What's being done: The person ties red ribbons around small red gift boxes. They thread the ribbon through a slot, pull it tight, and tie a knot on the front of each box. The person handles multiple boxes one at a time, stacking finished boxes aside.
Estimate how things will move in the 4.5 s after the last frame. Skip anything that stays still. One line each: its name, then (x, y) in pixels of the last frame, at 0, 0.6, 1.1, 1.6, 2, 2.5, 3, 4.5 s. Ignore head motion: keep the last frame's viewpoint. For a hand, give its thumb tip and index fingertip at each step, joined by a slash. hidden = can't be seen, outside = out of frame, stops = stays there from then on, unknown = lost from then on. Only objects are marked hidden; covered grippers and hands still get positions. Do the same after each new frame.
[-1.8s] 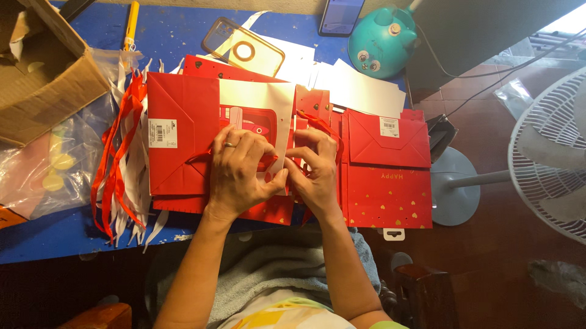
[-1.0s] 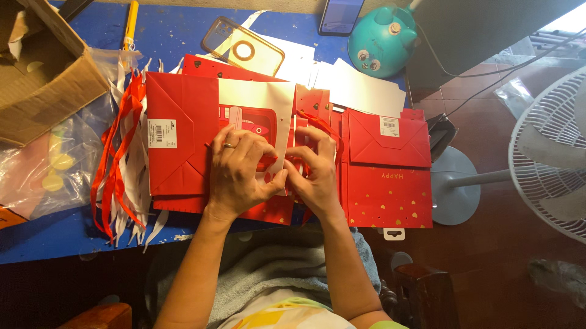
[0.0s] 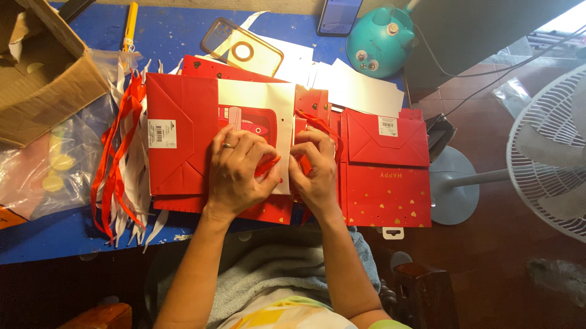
red ribbon handle: (298, 162) (301, 162) (302, 149) (300, 150) (304, 151) (305, 151) (309, 160) (305, 155)
right hand: (291, 159)/(293, 154) (290, 159)/(290, 143) (310, 145)/(312, 138) (294, 165)/(291, 148) (298, 167)/(290, 154) (300, 163)/(292, 153) (294, 156)/(294, 153) (319, 146)/(316, 144)

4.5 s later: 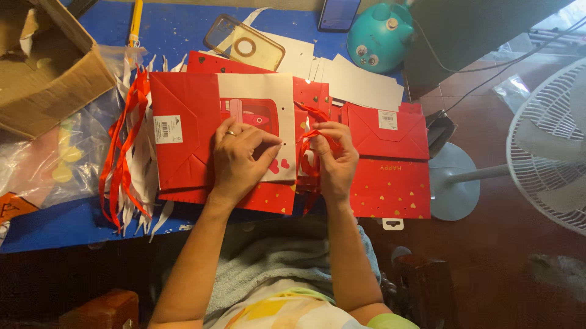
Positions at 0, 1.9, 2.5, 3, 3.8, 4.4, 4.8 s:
red and white printed gift bag: (223, 130) (195, 140) (242, 134) (249, 122) (243, 122) (243, 142) (242, 155)
left hand: (279, 147)/(276, 144) (142, 53)/(119, 10) (262, 96)/(233, 62) (245, 91)/(230, 63) (241, 85)/(227, 63) unknown
right hand: (320, 135)/(317, 133) (171, 211)/(155, 199) (271, 133)/(263, 121) (254, 127)/(247, 114) (245, 127)/(250, 123) (293, 201)/(275, 188) (287, 236)/(264, 228)

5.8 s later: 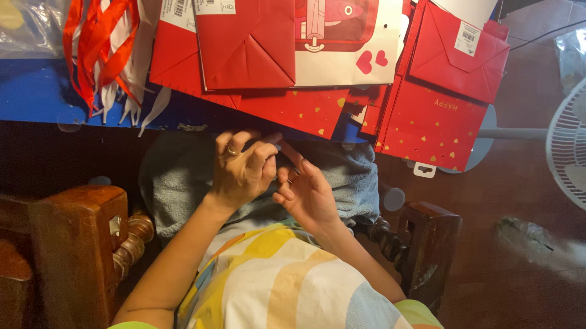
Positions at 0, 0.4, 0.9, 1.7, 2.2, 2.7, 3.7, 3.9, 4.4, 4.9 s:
red and white printed gift bag: (296, 40) (296, 40) (305, 9) outside (427, 68) (485, 87) (476, 0) outside outside outside
cardboard insert sheet: hidden hidden hidden hidden hidden hidden outside (447, 21) (455, 180) (517, 18)
left hand: (271, 155)/(271, 149) (288, 147)/(295, 143) (321, 94)/(316, 44) (353, 18)/(332, 28) outside outside unknown
right hand: (307, 163)/(282, 145) (327, 162)/(307, 155) (375, 65)/(401, 38) (364, 79)/(362, 65) (286, 22)/outside outside (411, 63)/(410, 38) (469, 72)/(477, 68) (508, 129)/(530, 134) (491, 67)/(480, 70)

